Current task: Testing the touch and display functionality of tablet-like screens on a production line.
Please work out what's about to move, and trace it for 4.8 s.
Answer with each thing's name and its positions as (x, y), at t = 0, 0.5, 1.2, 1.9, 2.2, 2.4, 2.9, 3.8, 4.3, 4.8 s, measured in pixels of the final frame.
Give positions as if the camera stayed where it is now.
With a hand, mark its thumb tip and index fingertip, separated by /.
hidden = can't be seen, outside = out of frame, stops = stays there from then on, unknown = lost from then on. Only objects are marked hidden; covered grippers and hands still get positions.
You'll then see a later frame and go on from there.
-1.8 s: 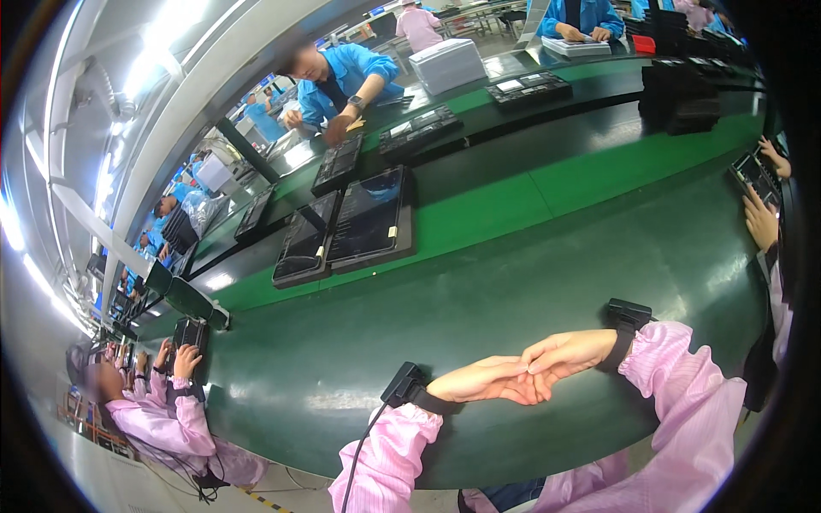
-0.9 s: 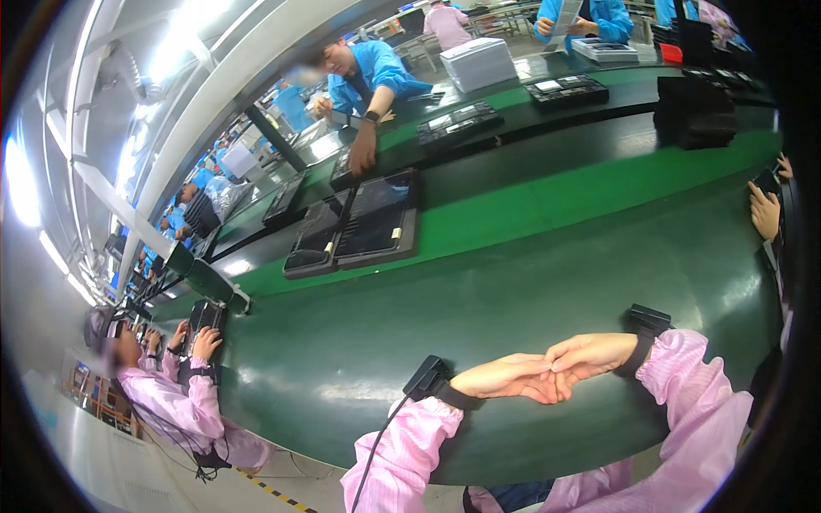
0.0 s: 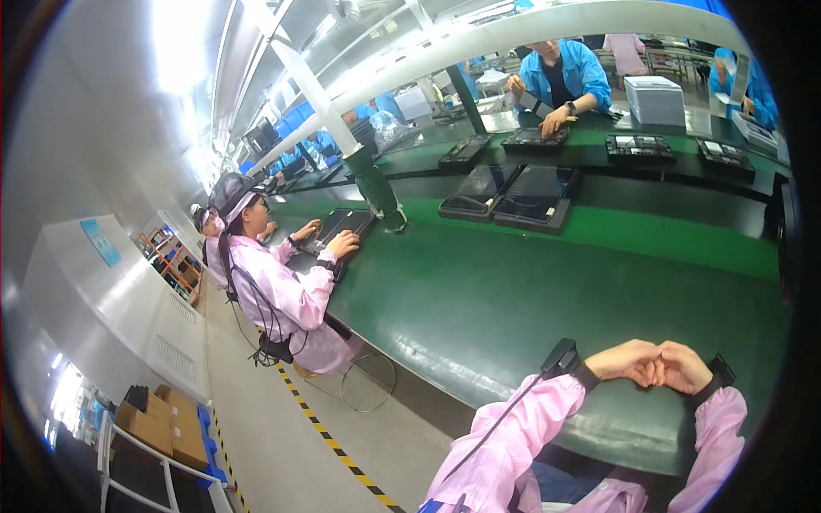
left hand: (659, 343)/(658, 364) (646, 366)/(653, 373) (637, 339)/(644, 354) (640, 353)/(647, 352) (643, 353)/(651, 353) (643, 355)/(650, 356) (641, 364)/(647, 370) (637, 369)/(643, 380) stops
right hand: (667, 349)/(658, 358) (655, 364)/(640, 372) (640, 339)/(627, 350) (661, 338)/(648, 338) (663, 341)/(651, 340) (662, 345)/(651, 344) (654, 360)/(644, 356) (653, 365)/(641, 363) stops

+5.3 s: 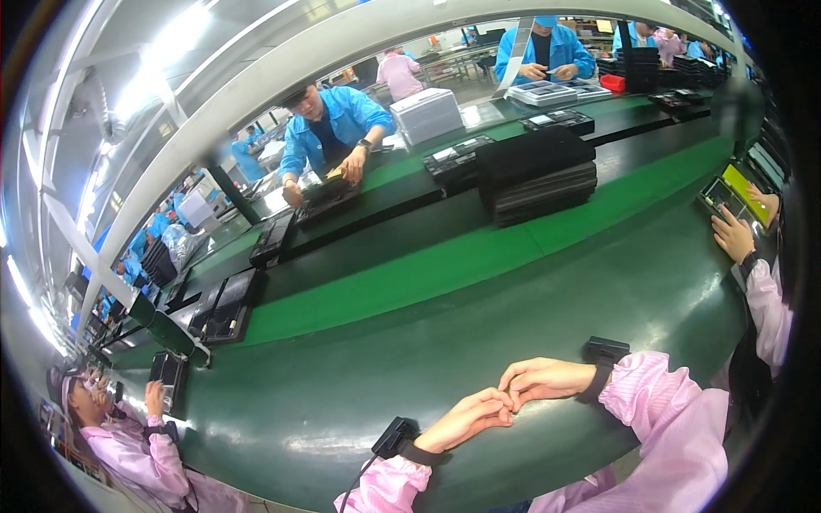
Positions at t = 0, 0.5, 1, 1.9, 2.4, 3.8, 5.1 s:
black tray holding two tablets: (736, 200) (736, 200) (736, 200) (736, 200) (736, 200) (658, 273) (481, 404)
left hand: (497, 402)/(511, 403) (492, 395)/(505, 399) (568, 501)/(558, 493) unknown
right hand: (513, 386)/(500, 389) (508, 380)/(495, 384) (505, 384)/(490, 391) (500, 384)/(485, 391) (500, 384)/(485, 391) (687, 276)/(687, 259) (602, 318)/(591, 336)

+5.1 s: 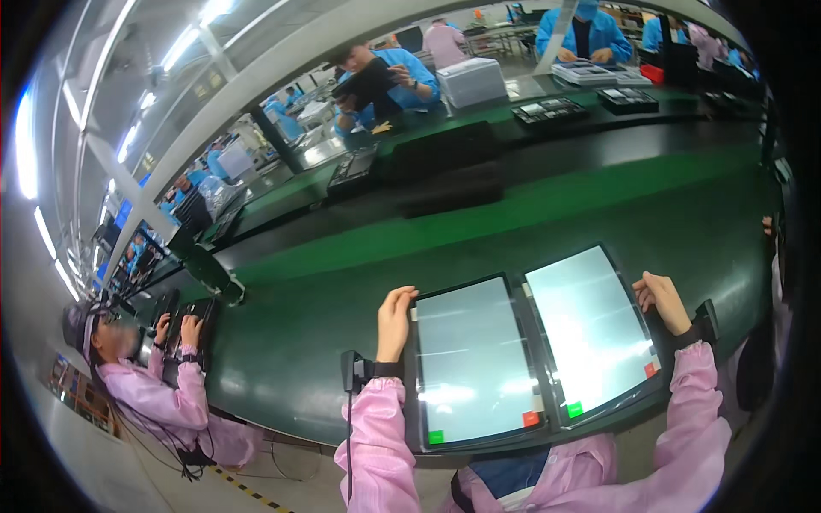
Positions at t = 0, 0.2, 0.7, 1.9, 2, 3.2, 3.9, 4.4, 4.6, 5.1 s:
left hand: (404, 294)/(412, 288) (401, 296)/(409, 293) (403, 297)/(411, 295) (410, 297)/(417, 294) (406, 297)/(413, 295) (387, 299)/(398, 297) (394, 296)/(401, 294) unknown
right hand: (646, 272)/(634, 291) (644, 280)/(633, 293) (641, 288)/(634, 292) (641, 293)/(634, 293) (640, 294)/(633, 294) (611, 226)/(593, 249) (636, 251)/(631, 244) (617, 423)/(621, 412) (630, 397)/(634, 390) (669, 347)/(673, 342)

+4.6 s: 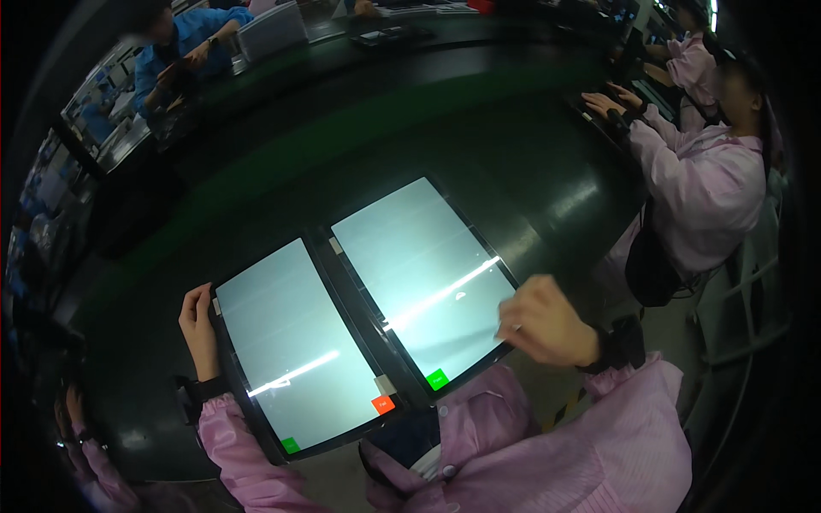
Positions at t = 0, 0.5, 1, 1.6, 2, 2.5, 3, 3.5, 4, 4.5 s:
right hand: (505, 336)/(506, 329) (536, 271)/(540, 264) (463, 414)/(452, 403) (354, 434)/(350, 429) (390, 338)/(393, 334) (361, 412)/(348, 403) (363, 423)/(332, 405) (456, 260)/(439, 239) (457, 228)/(438, 210) (381, 243)/(361, 231)

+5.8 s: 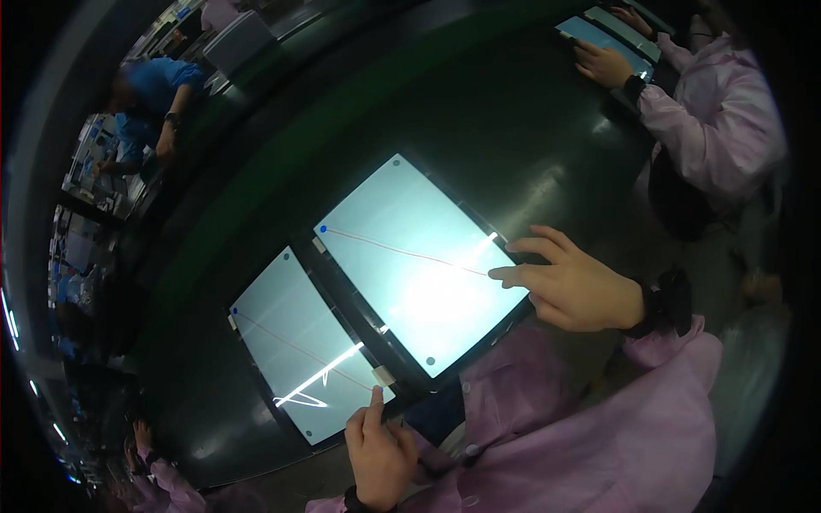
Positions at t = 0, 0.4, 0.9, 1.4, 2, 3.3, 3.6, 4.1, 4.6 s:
left hand: (391, 425)/(375, 395) (385, 424)/(373, 392) (271, 293)/(266, 265) (281, 285)/(280, 257) (290, 364)/(287, 331) (304, 406)/(294, 371) (318, 450)/(303, 418) (324, 466)/(310, 441) (241, 360)/(212, 339)
right hand: (539, 300)/(505, 283) (555, 304)/(528, 287) (431, 175)/(408, 157) (433, 181)/(406, 166) (452, 266)/(427, 251) (467, 331)/(440, 315) (480, 371)/(452, 357) (488, 374)/(463, 362) (432, 191)/(427, 133)

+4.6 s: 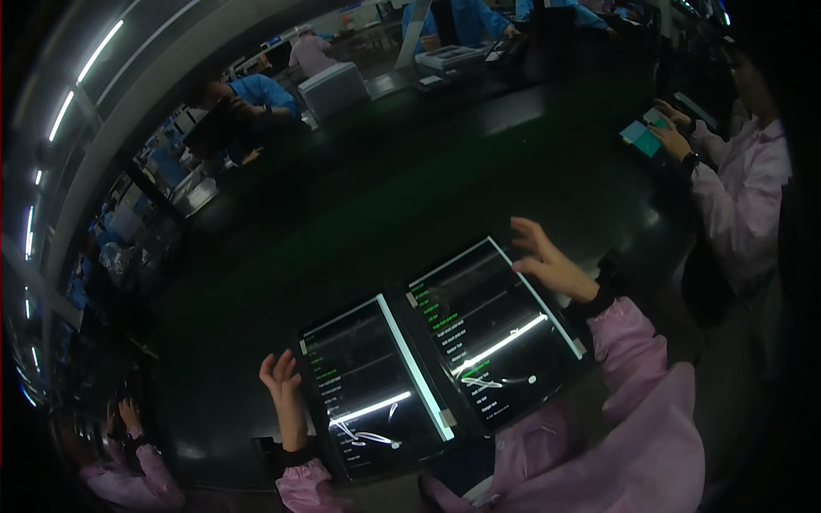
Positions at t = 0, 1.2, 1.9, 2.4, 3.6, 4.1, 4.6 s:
left hand: (295, 382)/(268, 355) (323, 343)/(318, 306) (302, 358)/(299, 327) (298, 363)/(298, 333) (355, 508)/(347, 477) (351, 506)/(343, 478) (375, 503)/(367, 474)
right hand: (513, 270)/(514, 221) (468, 278)/(447, 256) (502, 253)/(487, 240) (505, 248)/(492, 239) (599, 375)/(579, 351) (590, 353)/(573, 331) (570, 416)/(550, 391)

